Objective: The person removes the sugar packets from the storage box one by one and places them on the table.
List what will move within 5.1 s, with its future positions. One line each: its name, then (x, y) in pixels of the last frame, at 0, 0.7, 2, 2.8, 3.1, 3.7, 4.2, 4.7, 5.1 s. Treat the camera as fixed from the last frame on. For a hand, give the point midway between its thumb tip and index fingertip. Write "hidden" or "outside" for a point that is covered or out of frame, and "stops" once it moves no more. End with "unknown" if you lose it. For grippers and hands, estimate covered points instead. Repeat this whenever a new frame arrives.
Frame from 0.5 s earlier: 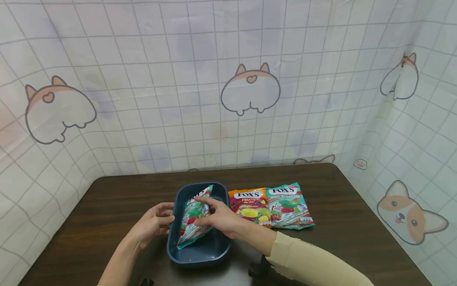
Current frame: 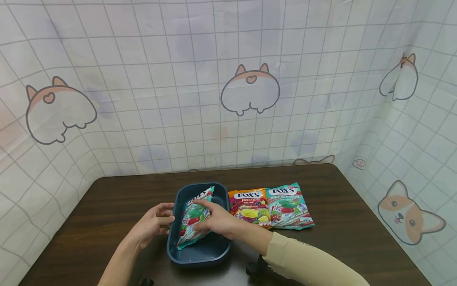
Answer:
teal Fox's mint candy packet: (195, 217) (195, 217) (207, 207) (228, 206) (235, 205) (255, 203) (269, 200) (281, 200) (289, 198)
right hand: (194, 210) (195, 208) (209, 196) (229, 196) (237, 194) (257, 193) (270, 191) (281, 191) (289, 189)

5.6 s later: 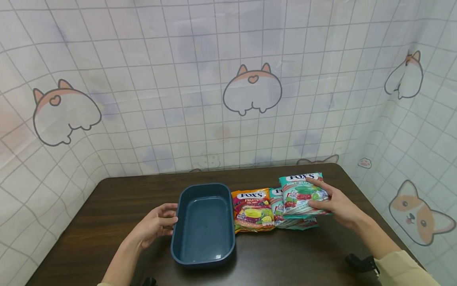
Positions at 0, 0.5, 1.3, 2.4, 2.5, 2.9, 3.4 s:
teal Fox's mint candy packet: (305, 195) (319, 196) (337, 200) (326, 202) stops
right hand: (304, 188) (318, 188) (335, 191) (322, 193) (322, 193) (326, 192) (326, 184)

